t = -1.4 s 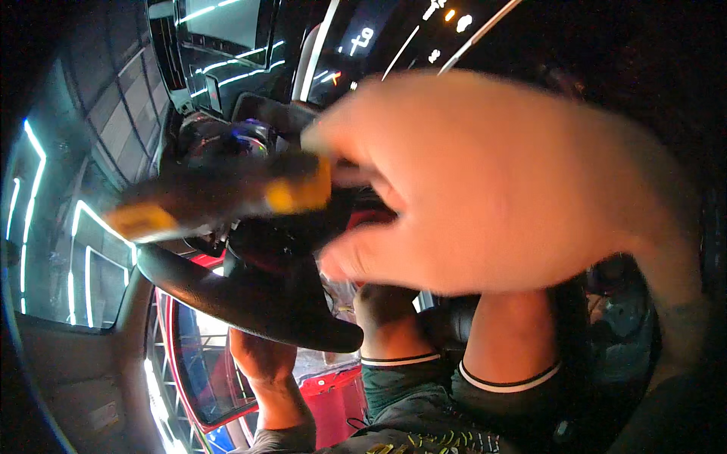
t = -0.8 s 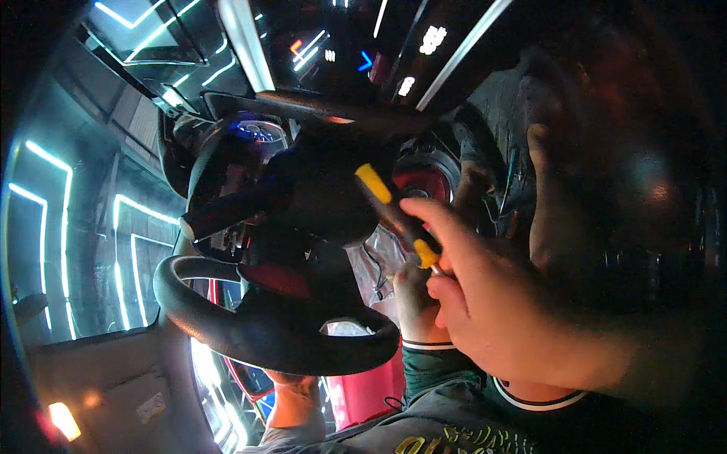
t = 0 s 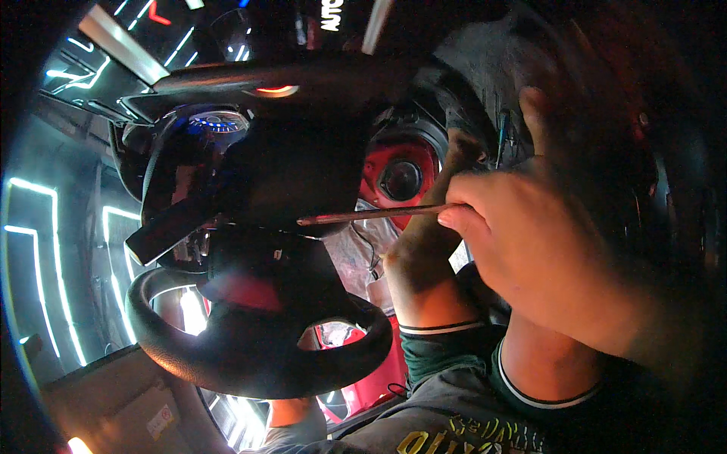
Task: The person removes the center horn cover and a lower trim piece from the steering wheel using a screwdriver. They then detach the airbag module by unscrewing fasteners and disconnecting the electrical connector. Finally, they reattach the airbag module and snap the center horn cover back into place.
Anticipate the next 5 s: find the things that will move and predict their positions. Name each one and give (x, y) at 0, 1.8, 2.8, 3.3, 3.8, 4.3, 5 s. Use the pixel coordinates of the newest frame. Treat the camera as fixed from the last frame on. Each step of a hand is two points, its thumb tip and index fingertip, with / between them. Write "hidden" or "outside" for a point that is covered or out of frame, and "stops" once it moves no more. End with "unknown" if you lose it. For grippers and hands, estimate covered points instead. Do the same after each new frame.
black and yellow screwdriver: (437, 209) (331, 398) (325, 401) (328, 400) (328, 402) (349, 415) (466, 404)
silver V-shaped steering wheel trim: hidden (331, 297) (334, 294) (334, 294) (331, 296) (326, 306) (321, 314)
left hand: (247, 352)/(256, 306) (344, 306)/(323, 283) (360, 298)/(328, 288) (359, 299)/(333, 293) (357, 304)/(333, 300) (362, 330)/(315, 303) (332, 315)/(323, 317)
right hand: (458, 218)/(471, 217) (327, 348)/(337, 323) (342, 350)/(348, 325) (346, 350)/(352, 331) (347, 352)/(365, 333) (373, 358)/(388, 347) (478, 405)/(486, 401)

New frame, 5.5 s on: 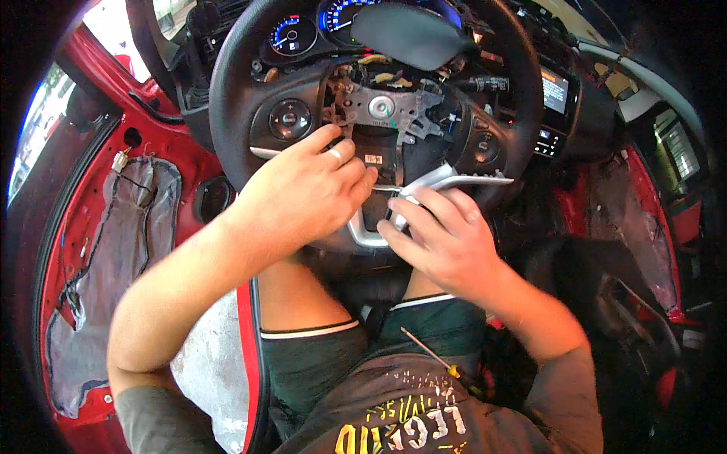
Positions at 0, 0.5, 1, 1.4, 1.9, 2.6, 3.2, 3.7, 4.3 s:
silver V-shaped steering wheel trim: (375, 210) (373, 218) (370, 217) (374, 216) (362, 219) (364, 222) (371, 221) (378, 218) (375, 211)
left hand: (342, 198)/(364, 172) (334, 204)/(356, 183) (230, 205)/(227, 194) (286, 195)/(310, 158) (269, 197)/(295, 168) (252, 199)/(272, 169) (261, 205)/(270, 184) (271, 200)/(293, 167) (264, 229)/(264, 222)
right hand: (418, 245)/(397, 231) (383, 255)/(387, 235) (385, 251)/(390, 248) (384, 257)/(386, 252) (353, 275)/(372, 256) (355, 269)/(382, 262) (362, 263)/(385, 258) (378, 270)/(397, 265) (402, 253)/(408, 242)

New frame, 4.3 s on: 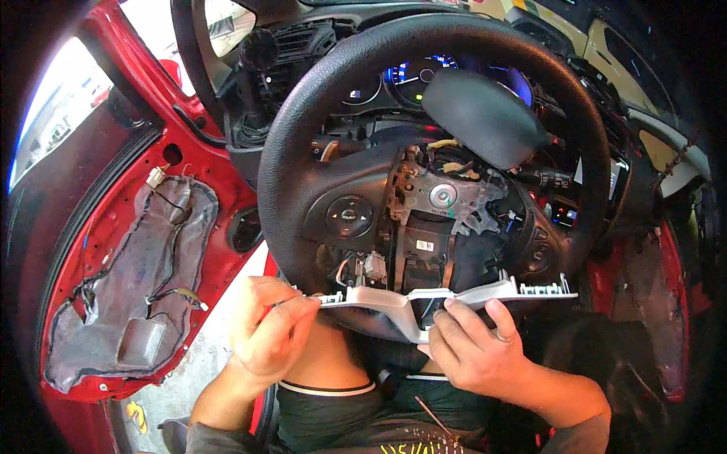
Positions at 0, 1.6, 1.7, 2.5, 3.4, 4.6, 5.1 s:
silver V-shaped steering wheel trim: (423, 309) (410, 310) (411, 310) (420, 304) (408, 301) (422, 297) (416, 301)
left hand: (306, 302)/(309, 302) (245, 273)/(253, 249) (264, 260)/(284, 242) (336, 215)/(364, 211) (367, 246)/(401, 229) (366, 243)/(389, 232) (352, 240)/(371, 232)
right hand: (437, 344)/(446, 335) (435, 344)/(431, 329) (434, 344)/(431, 329) (436, 346)/(434, 330) (390, 318)/(424, 265) (370, 305)/(386, 282) (368, 322)/(381, 294)

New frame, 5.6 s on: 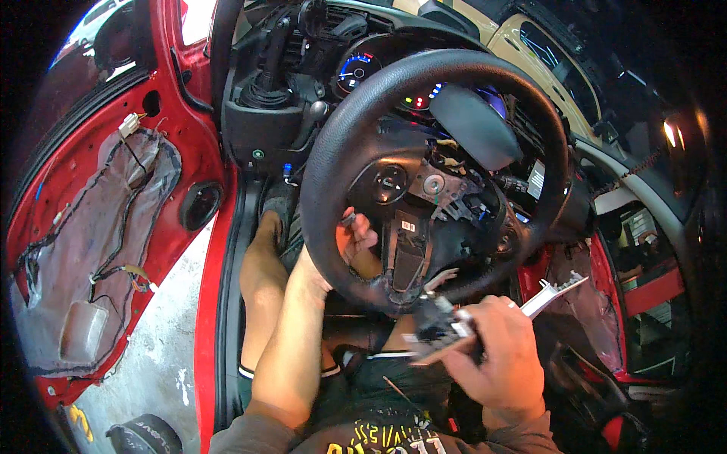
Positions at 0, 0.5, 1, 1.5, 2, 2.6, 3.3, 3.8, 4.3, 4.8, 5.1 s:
silver V-shaped steering wheel trim: (483, 320) (530, 348) (524, 365) (521, 370) (500, 376) (505, 356) (499, 348) (454, 352) (440, 344) (419, 336) (437, 344)
left hand: (334, 214)/(350, 214) (302, 188)/(314, 191) (187, 185)/(198, 186) (365, 295)/(366, 280) (468, 399)/(461, 344) (481, 403)/(491, 340) (447, 361)/(468, 346) (421, 327)/(441, 358) (413, 320)/(438, 347) (394, 334)/(407, 326) (402, 342)/(421, 329)
right hand: (445, 348)/(462, 317) (560, 327)/(541, 330) (548, 328)/(546, 320) (538, 328)/(534, 329) (486, 397)/(490, 369) (478, 373)/(494, 363) (464, 374)/(468, 376) (444, 364)/(450, 357) (434, 357)/(437, 348) (419, 395)/(424, 390) (430, 426)/(436, 415)

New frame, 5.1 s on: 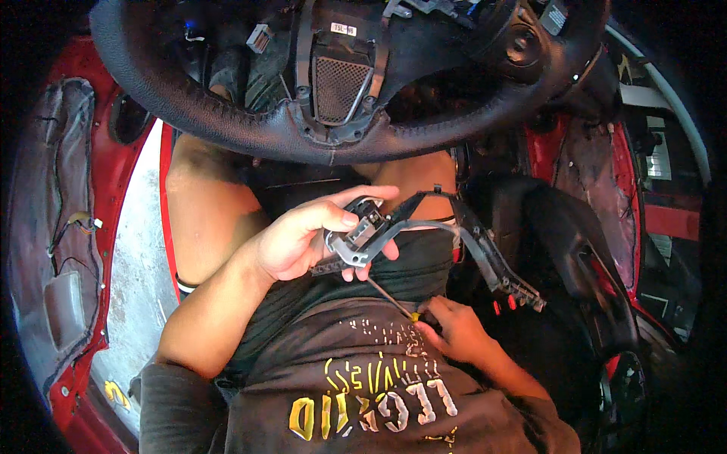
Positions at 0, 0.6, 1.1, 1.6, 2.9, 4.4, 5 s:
black and yellow screwdriver: (415, 317) (500, 287) (578, 323) (504, 287) (466, 257) (477, 235) (469, 283)
silver V-shaped steering wheel trim: (415, 218) (400, 212) (374, 238) (367, 252) (369, 261) (364, 247) (366, 247)
left hand: (349, 217)/(393, 194) (339, 215)/(382, 189) (357, 206)/(389, 203) (373, 209)/(373, 260) (375, 224)/(389, 264) (361, 197)/(373, 257) (360, 198)/(387, 238)
right hand: (419, 328)/(427, 312) (504, 304)/(507, 286) (595, 339)/(615, 323) (578, 302)/(569, 293) (522, 283)/(506, 223) (544, 273)/(531, 83) (574, 295)/(572, 71)

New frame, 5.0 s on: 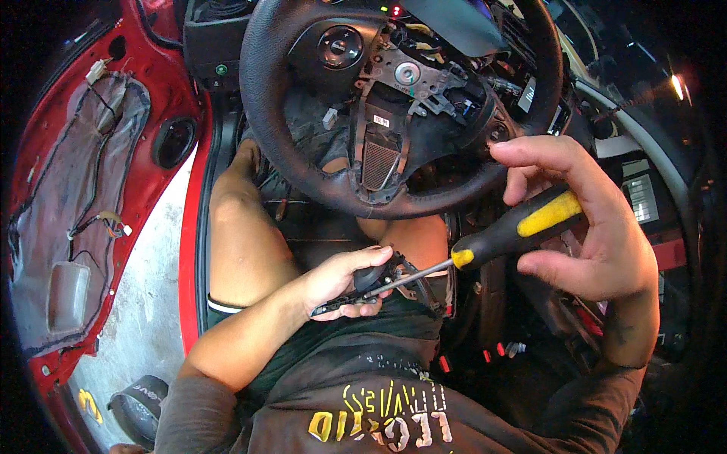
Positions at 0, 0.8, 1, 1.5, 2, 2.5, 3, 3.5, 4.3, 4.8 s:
black and yellow screwdriver: (461, 259) (454, 249) (525, 253) (513, 327) (423, 313) (428, 324) (411, 321) (422, 322) (429, 313) (429, 314)
silver V-shaped steering wheel trim: (384, 280) (382, 274) (383, 275) (385, 273) (391, 277) (399, 281) stops
left hand: (383, 243)/(400, 275) (378, 227)/(392, 281) (379, 223)/(397, 278) (376, 220)/(396, 278) (387, 226)/(406, 281) (393, 229)/(415, 276) (388, 239)/(418, 268) (394, 238)/(422, 278) (397, 239)/(420, 280) (394, 238)/(415, 274)
right hand: (519, 263)/(498, 159) (536, 253)/(532, 192) (616, 263)/(606, 185) (482, 328)/(492, 311) (393, 302)/(407, 295) (400, 300)/(411, 296) (398, 314)/(388, 297) (412, 315)/(401, 295) (404, 316)/(391, 298) (402, 318)/(383, 303)

